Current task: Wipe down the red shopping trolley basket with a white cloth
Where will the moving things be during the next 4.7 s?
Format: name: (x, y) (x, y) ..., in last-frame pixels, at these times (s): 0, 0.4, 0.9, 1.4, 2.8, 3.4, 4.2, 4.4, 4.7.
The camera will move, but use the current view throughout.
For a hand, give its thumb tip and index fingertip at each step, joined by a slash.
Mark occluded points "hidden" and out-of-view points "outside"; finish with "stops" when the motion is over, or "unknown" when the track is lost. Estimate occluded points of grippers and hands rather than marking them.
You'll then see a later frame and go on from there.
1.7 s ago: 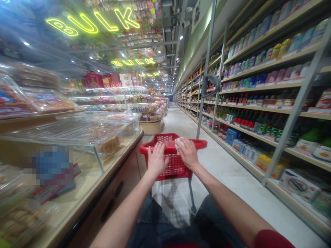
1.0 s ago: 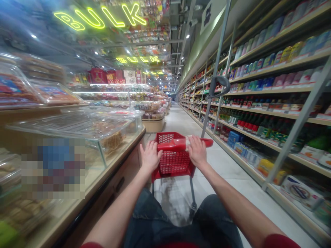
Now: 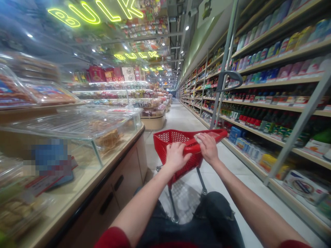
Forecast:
white cloth: (199, 140) (205, 143) (205, 142) hidden (200, 164) (200, 166) (194, 151) (190, 164) (183, 149)
left hand: (190, 154)/(186, 146) (204, 152)/(196, 144) (197, 158)/(192, 144) (188, 160)/(187, 146) (187, 174)/(189, 161) (189, 175)/(191, 162) (181, 170)/(181, 157) (179, 172)/(179, 158) (174, 170)/(174, 156)
right hand: (201, 142)/(196, 137) (207, 146)/(203, 140) (207, 148)/(203, 140) (196, 150)/(191, 145) (206, 171)/(198, 166) (204, 173)/(197, 168) (197, 161)/(191, 155) (192, 169)/(186, 165) (186, 157)/(180, 152)

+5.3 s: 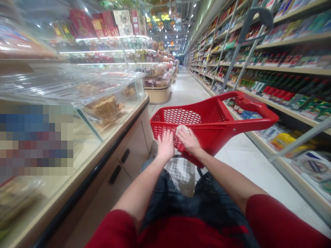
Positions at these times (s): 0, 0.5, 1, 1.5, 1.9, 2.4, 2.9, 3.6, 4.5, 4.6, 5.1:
red shopping trolley: (197, 127) (193, 127) (193, 126) (194, 127) (194, 127) (195, 129) (196, 129) (194, 128) (196, 134) (195, 135) (194, 135)
white cloth: (180, 130) (163, 130) (155, 129) (160, 136) (165, 127) (173, 127) (181, 127) (192, 135) (259, 121) (231, 128) (208, 132)
left hand: (171, 147)/(172, 133) (156, 150)/(154, 137) (151, 147)/(150, 135) (161, 142)/(162, 135) (156, 145)/(157, 138) (163, 148)/(164, 138) (171, 145)/(172, 133) (183, 145)/(183, 132) (195, 148)/(196, 128) (196, 149)/(196, 129) (199, 141)/(198, 127)
right hand: (181, 140)/(176, 135) (163, 138)/(159, 135) (156, 137)/(152, 134) (160, 141)/(156, 132) (163, 135)/(159, 132) (172, 135)/(168, 130) (182, 136)/(177, 130) (194, 142)/(189, 137) (260, 126)/(254, 112) (240, 130)/(231, 119) (216, 135)/(208, 124)

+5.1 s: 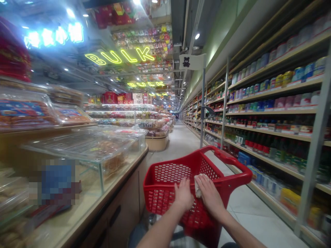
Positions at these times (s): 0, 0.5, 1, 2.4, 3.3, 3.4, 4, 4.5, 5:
red shopping trolley: (187, 188) (192, 184) (194, 186) (188, 186) stops
white cloth: (198, 185) (203, 182) (198, 185) (159, 186) (159, 181) (160, 183) (172, 182) (155, 180) (162, 181)
left hand: (191, 195)/(189, 179) (204, 189)/(202, 178) (202, 199)/(197, 181) (158, 189)/(160, 182) (157, 187)/(156, 178) (158, 186)/(159, 179) (168, 189)/(170, 180) (152, 185)/(154, 177) (159, 188)/(161, 178)
right hand: (205, 187)/(196, 176) (206, 195)/(199, 182) (200, 193)/(196, 190) (193, 193)/(189, 183) (185, 186)/(182, 181) (185, 187)/(182, 181) (193, 190)/(190, 181) (194, 193)/(191, 182) (195, 191)/(191, 180)

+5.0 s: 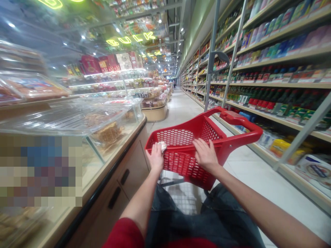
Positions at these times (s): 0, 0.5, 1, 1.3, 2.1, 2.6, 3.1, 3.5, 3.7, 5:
white cloth: (163, 146) (187, 147) (187, 149) (201, 147) (227, 138) (221, 137) (225, 134) (229, 131) (217, 135) (199, 140)
left hand: (161, 152)/(162, 144) (185, 153)/(186, 142) (179, 159)/(175, 146) (175, 159)/(174, 145) (172, 157)/(174, 145) (174, 157)/(175, 144) stops
right hand: (197, 152)/(192, 142) (191, 152)/(187, 142) (191, 150)/(186, 146) (205, 148)/(199, 144) (232, 141)/(227, 133) (219, 141)/(219, 131) (220, 138)/(223, 130) (229, 137)/(225, 131) (221, 141)/(216, 135) (204, 146)/(197, 140)

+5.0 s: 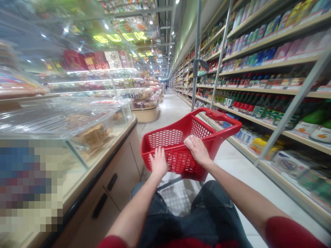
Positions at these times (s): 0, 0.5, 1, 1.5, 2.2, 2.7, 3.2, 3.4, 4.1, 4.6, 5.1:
white cloth: (188, 141) (180, 143) (176, 143) (177, 144) (169, 145) (164, 146) (165, 145) (158, 147) (180, 143) (192, 139) (221, 125)
right hand: (192, 147)/(186, 141) (184, 148)/(179, 143) (180, 149)/(175, 143) (180, 149)/(176, 143) (170, 152)/(167, 145) (165, 150)/(163, 145) (166, 153)/(164, 145) (161, 155)/(157, 147) (183, 146)/(179, 140) (195, 142)/(190, 136) (221, 128)/(218, 123)

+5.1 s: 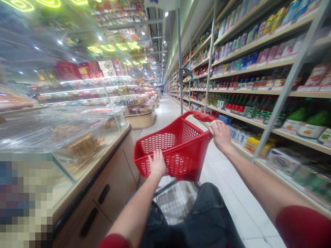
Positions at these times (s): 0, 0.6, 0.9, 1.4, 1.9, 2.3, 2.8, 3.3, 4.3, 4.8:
white cloth: (212, 128) (203, 150) (206, 141) (196, 159) (192, 160) (212, 140) (194, 149) (175, 163) (150, 170) (164, 162)
left hand: (162, 165)/(161, 151) (181, 171)/(183, 156) (186, 168)/(187, 153) (197, 153)/(200, 153) (190, 157)/(194, 160) (195, 164)/(192, 163) (182, 171)/(180, 158) (168, 176)/(167, 163) (139, 187)/(137, 172) (154, 182)/(153, 166)
right hand: (211, 131)/(209, 127) (207, 156)/(202, 150) (209, 146)/(205, 139) (199, 160)/(196, 150) (190, 173)/(189, 159) (214, 148)/(208, 136) (198, 154)/(192, 146) (176, 166)/(171, 161) (148, 181)/(144, 178) (164, 170)/(158, 165)

